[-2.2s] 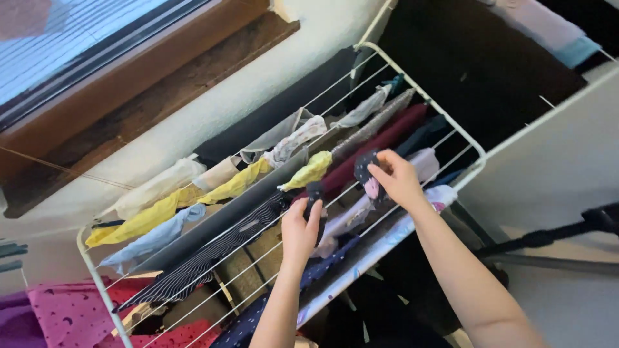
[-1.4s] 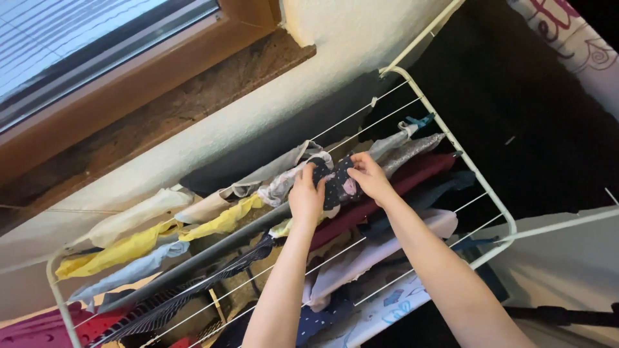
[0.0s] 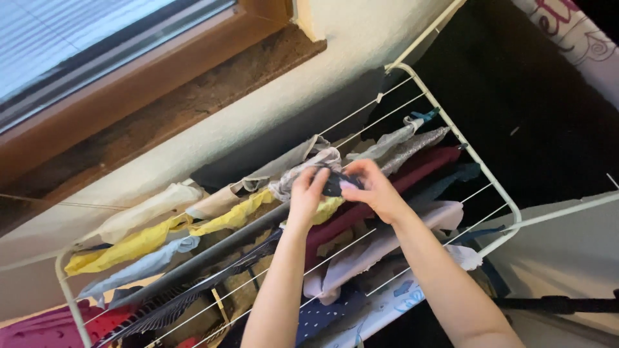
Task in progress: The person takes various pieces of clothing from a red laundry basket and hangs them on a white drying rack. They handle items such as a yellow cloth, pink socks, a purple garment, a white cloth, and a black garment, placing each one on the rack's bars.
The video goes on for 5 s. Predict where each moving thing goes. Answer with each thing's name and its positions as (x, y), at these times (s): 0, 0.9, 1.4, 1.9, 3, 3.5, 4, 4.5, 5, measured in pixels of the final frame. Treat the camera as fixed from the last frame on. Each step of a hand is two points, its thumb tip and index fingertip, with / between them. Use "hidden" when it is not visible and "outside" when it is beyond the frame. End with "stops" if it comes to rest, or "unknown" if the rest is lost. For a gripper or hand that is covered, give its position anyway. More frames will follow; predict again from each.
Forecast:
small dark polka-dot garment with pink patches: (337, 183) (285, 328) (287, 339) (280, 338) (384, 262) (354, 164) (350, 174) (339, 170) (332, 177)
left hand: (327, 169)/(327, 170) (290, 302)/(297, 298) (292, 320)/(298, 315) (269, 319)/(263, 308) (334, 281)/(347, 266) (353, 179)/(353, 179) (334, 179)/(332, 169) (328, 177)/(329, 175) (320, 197)/(313, 184)
right hand: (341, 193)/(347, 167) (298, 312)/(300, 295) (294, 321)/(303, 307) (301, 315)/(310, 301) (397, 240)/(406, 233) (347, 140)/(351, 129) (353, 170)/(342, 165) (344, 168)/(344, 166) (353, 169)/(347, 158)

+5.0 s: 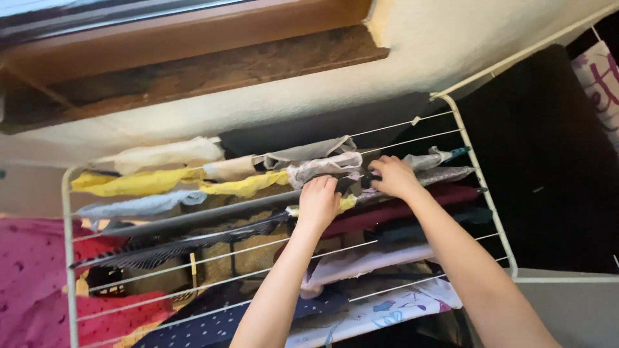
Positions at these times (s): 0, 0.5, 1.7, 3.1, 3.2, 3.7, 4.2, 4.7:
small dark polka-dot garment with pink patches: (356, 182) (306, 233) hidden hidden hidden hidden hidden hidden
left hand: (337, 197)/(334, 183) outside outside outside outside outside outside outside
right hand: (374, 182)/(371, 170) (287, 258)/(281, 254) outside outside/(195, 338) outside/(197, 346) outside outside outside

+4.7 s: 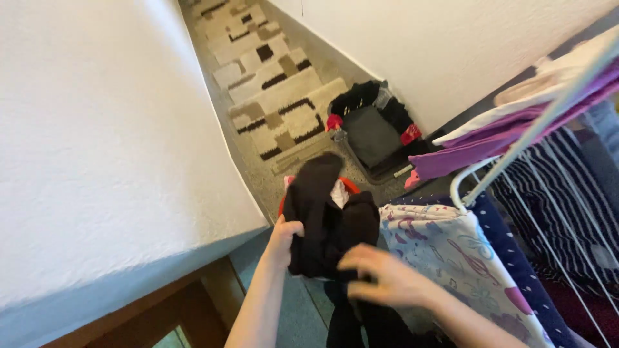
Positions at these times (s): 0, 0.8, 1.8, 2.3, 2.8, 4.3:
black long-sleeved top: (327, 220) outside (407, 82) outside hidden outside
left hand: (305, 237)/(306, 224) (321, 284)/(311, 268) (154, 198)/(143, 189) outside unknown
right hand: (353, 288)/(341, 262) (325, 218)/(340, 199) unknown

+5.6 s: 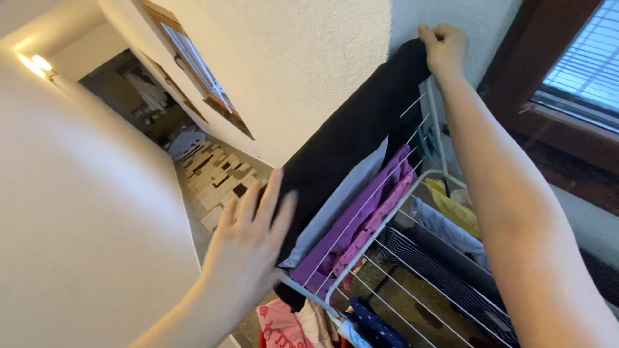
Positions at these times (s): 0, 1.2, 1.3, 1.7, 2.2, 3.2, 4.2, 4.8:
black long-sleeved top: (348, 140) (320, 155) (320, 155) (321, 156) (362, 265) stops
gray laundry basket with socks on its rim: (297, 242) (297, 242) (297, 242) (297, 242) (297, 242) (297, 242) (297, 242) (308, 248)
left hand: (293, 270)/(294, 196) (330, 239)/(294, 217) (315, 252)/(299, 231) (303, 265)/(282, 237) outside/(272, 324) outside (264, 345)/(260, 333) outside/(285, 330)
right hand: (422, 27)/(430, 47) (348, 155)/(351, 147) (364, 144)/(365, 139) (382, 126)/(382, 116) (529, 328)/(523, 315) outside (311, 299)/(311, 296) (316, 275)/(317, 263)

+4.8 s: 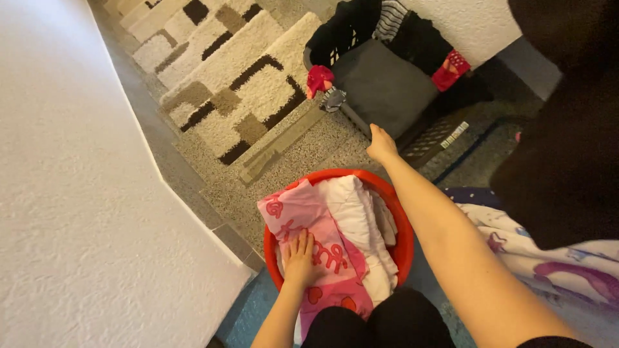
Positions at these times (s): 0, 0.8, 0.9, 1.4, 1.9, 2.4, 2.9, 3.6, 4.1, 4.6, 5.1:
gray laundry basket with socks on its rim: (389, 87) (349, 136) (350, 135) (341, 126) (335, 127) stops
gray garment: (382, 87) (382, 87) (382, 87) (382, 87) (327, 124) (368, 116) (337, 200) hidden hidden hidden hidden
left hand: (325, 274)/(310, 235) (335, 216)/(332, 212) (332, 187)/(329, 167) (330, 171)/(321, 163) (330, 174)/(320, 161) (329, 174)/(321, 157) (325, 185)/(329, 171) unknown
right hand: (371, 148)/(373, 128) (360, 176)/(360, 172) (363, 174)/(362, 172) (366, 143)/(373, 130) (345, 131)/(359, 122) (379, 126)/(383, 100) (386, 273)/(365, 237) unknown

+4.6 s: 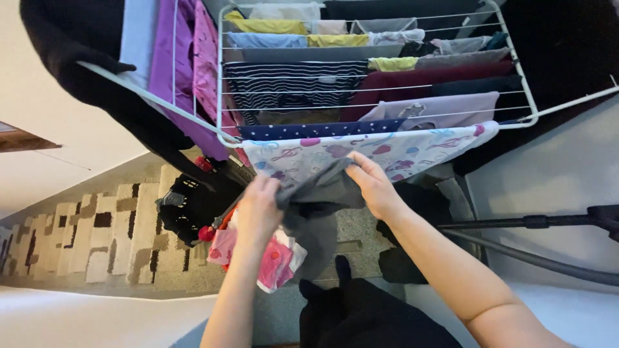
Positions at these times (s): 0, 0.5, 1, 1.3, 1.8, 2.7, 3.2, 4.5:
gray garment: (317, 198) (366, 175) (412, 163) (462, 183) (446, 157) (439, 122) (426, 103) (521, 59)
left hand: (279, 200)/(280, 190) (264, 157)/(275, 142) (324, 171)/(331, 179) (386, 145)/(380, 148) (434, 155)/(443, 147) (367, 96)/(361, 98) (367, 75)/(370, 72) (609, 30)/outside
right hand: (343, 165)/(340, 175) (442, 143)/(436, 133) (476, 125)/(466, 131) (525, 188)/(505, 184) (440, 152)/(440, 149) (508, 112)/(516, 104) (492, 113)/(500, 96) outside

